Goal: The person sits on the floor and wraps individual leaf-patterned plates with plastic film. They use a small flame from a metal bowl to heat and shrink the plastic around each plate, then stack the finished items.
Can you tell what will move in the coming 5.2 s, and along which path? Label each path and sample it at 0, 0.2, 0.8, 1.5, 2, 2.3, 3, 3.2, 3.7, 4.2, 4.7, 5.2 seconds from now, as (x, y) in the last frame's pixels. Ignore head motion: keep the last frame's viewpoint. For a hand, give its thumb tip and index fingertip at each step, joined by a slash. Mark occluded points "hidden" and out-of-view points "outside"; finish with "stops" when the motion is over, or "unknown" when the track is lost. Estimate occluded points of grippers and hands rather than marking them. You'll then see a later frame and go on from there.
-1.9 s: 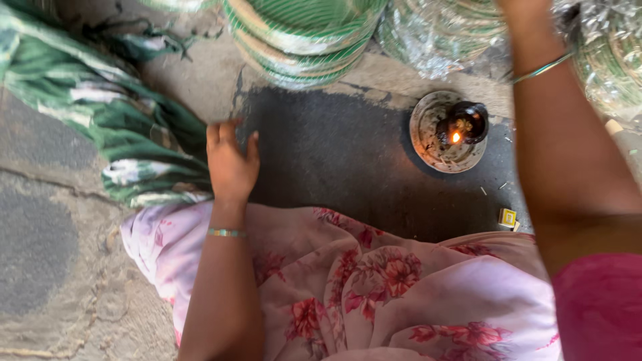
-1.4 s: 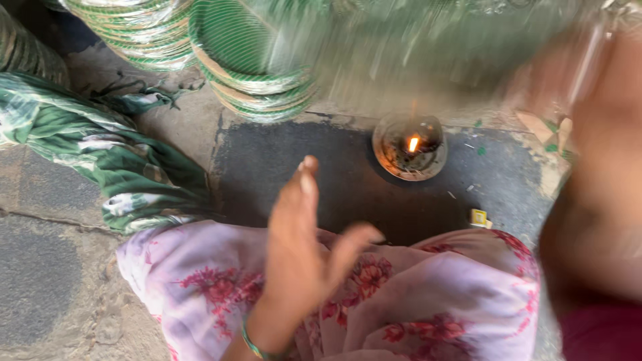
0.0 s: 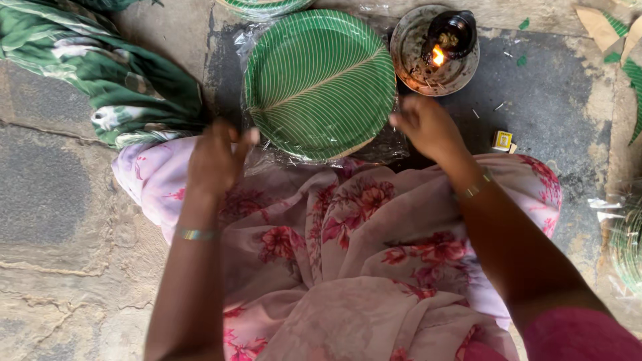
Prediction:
plastic-wrapped pack of green leaf-patterned plates: (319, 85) (320, 86) (328, 82) outside (343, 112) (355, 120) (346, 114) (346, 119) (365, 134) (387, 142) (363, 116) (356, 118)
left hand: (249, 138)/(230, 137) (276, 114)/(275, 116) (275, 135)/(278, 146) (252, 72)/(251, 60) (270, 54)/(272, 41) (319, 39)/(315, 36) (300, 38)/(297, 37) (287, 34)/(288, 40) (304, 91)/(311, 81) (324, 66)/(325, 74) (317, 134)/(296, 119) (304, 127)/(283, 113)
right hand: (391, 122)/(409, 113) (362, 122)/(376, 128) (398, 121)/(395, 129) (420, 64)/(415, 78) (417, 75)/(416, 76) (426, 80)/(433, 74) (420, 78)/(432, 69) (403, 115)/(408, 88) (399, 121)/(397, 95) (415, 101)/(418, 98) (441, 70)/(434, 72) (428, 70)/(422, 72)

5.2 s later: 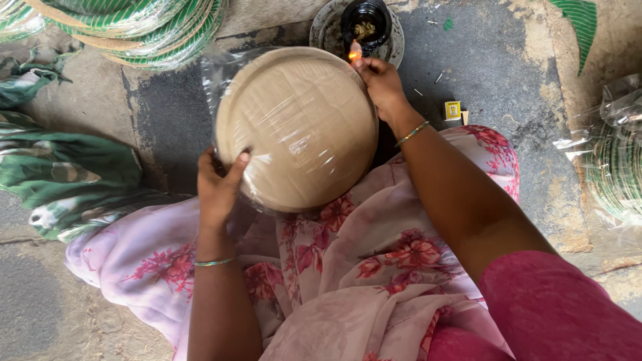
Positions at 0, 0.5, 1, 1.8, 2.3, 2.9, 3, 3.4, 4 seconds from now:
plastic-wrapped pack of green leaf-patterned plates: (297, 128) (236, 124) (252, 102) (210, 20) (292, 127) (288, 127) (277, 135) (303, 161) (306, 126)
left hand: (244, 156)/(222, 147) (252, 192)/(213, 169) (228, 185)/(228, 175) (108, 107)/(110, 102) (205, 84)/(208, 95) (198, 81)/(202, 87) (179, 75)/(186, 84) (290, 85)/(282, 86) (224, 134)/(246, 139)
right hand: (353, 58)/(349, 62) (337, 77)/(326, 56) (326, 138)/(330, 138) (353, 70)/(351, 72) (346, 66)/(340, 59) (346, 63)/(356, 54) (338, 87)/(340, 70) (317, 104)/(308, 96) (350, 47)/(349, 50)

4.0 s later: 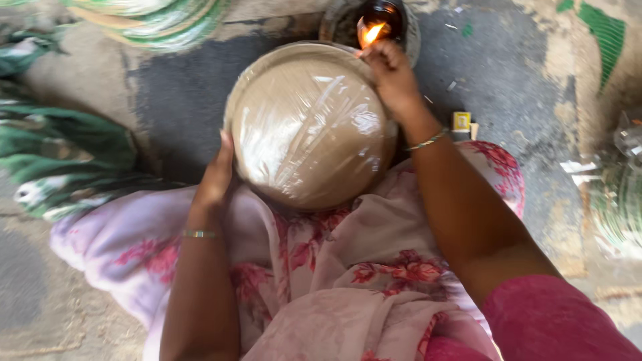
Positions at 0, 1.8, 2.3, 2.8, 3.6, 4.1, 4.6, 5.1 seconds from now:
plastic-wrapped pack of green leaf-patterned plates: (309, 125) hidden hidden outside (289, 183) (300, 153) (302, 133) (308, 119)
left hand: (223, 127)/(246, 132) (150, 118)/(91, 95) (172, 118)/(129, 96) (183, 107)/(158, 85) (241, 206)/(213, 161) (229, 123)/(227, 106) (262, 63)/(258, 64) (277, 42)/(268, 54)

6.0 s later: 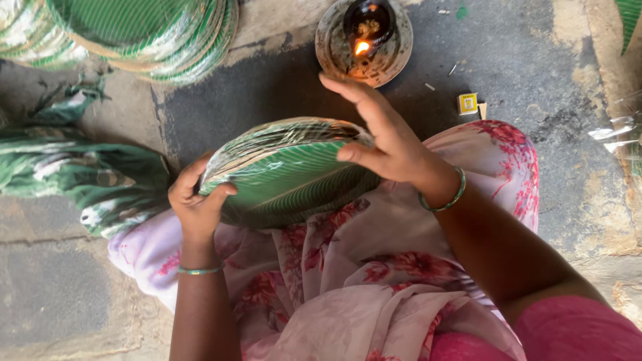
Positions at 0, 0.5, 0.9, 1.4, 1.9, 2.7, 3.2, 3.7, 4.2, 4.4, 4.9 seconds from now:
plastic-wrapped pack of green leaf-patterned plates: (288, 172) (184, 61) outside outside stops
plastic-wrapped pack of green leaf-patterned plates: hidden hidden hidden hidden outside (252, 121) (263, 120) (258, 125) (338, 231) (210, 34) (291, 137)
left hand: (236, 185)/(215, 159) (101, 116)/(108, 111) (78, 22)/(100, 40) outside outside (210, 227)/(212, 213) (232, 150)/(211, 171) (236, 185)/(245, 181) (97, 194)/(71, 211) (128, 131)/(122, 126) (210, 86)/(209, 85)
right hand: (329, 155)/(326, 82) (403, 59)/(390, 58) (346, 111)/(343, 98) (338, 120)/(336, 112) (391, 37)/(392, 12) (373, 164)/(375, 161) (320, 130)/(347, 111) (339, 128)/(339, 136) (369, 8)/(370, 26) (333, 66)/(334, 85) (342, 75)/(343, 75)

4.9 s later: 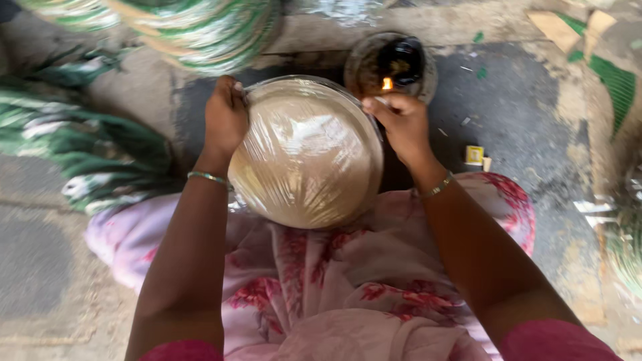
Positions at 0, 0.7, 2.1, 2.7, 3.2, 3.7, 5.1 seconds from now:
plastic-wrapped pack of green leaf-patterned plates: (306, 152) (310, 145) (322, 155) (288, 152) (288, 114) (293, 121) (309, 156)
left hand: (238, 86)/(237, 85) (253, 74)/(257, 67) (276, 163)/(259, 154) (256, 190)/(199, 156) (245, 173)/(222, 156) (224, 174)/(219, 167) (243, 104)/(239, 106)
right hand: (369, 106)/(369, 106) (377, 105)/(385, 92) (387, 99)/(386, 102) (380, 123)/(372, 92) (349, 154)/(349, 152) (380, 127)/(384, 132) (379, 104)/(389, 99)

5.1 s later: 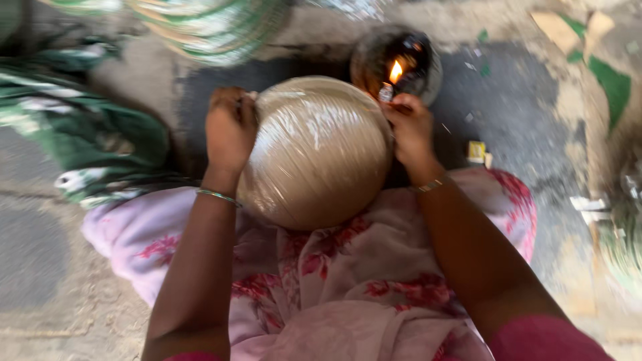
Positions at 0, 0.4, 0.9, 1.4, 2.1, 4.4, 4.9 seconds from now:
plastic-wrapped pack of green leaf-patterned plates: (313, 152) (336, 140) (297, 157) (326, 192) (330, 144) outside outside
left hand: (250, 98)/(245, 100) (277, 83)/(271, 87) (210, 85)/(211, 93) (339, 132)/(331, 123) (285, 170)/(261, 156) unknown
right hand: (383, 103)/(393, 98) (395, 90)/(413, 90) (351, 135)/(348, 119) (354, 135)/(347, 126) (392, 90)/(388, 93) (346, 128)/(345, 112) (356, 113)/(356, 98)

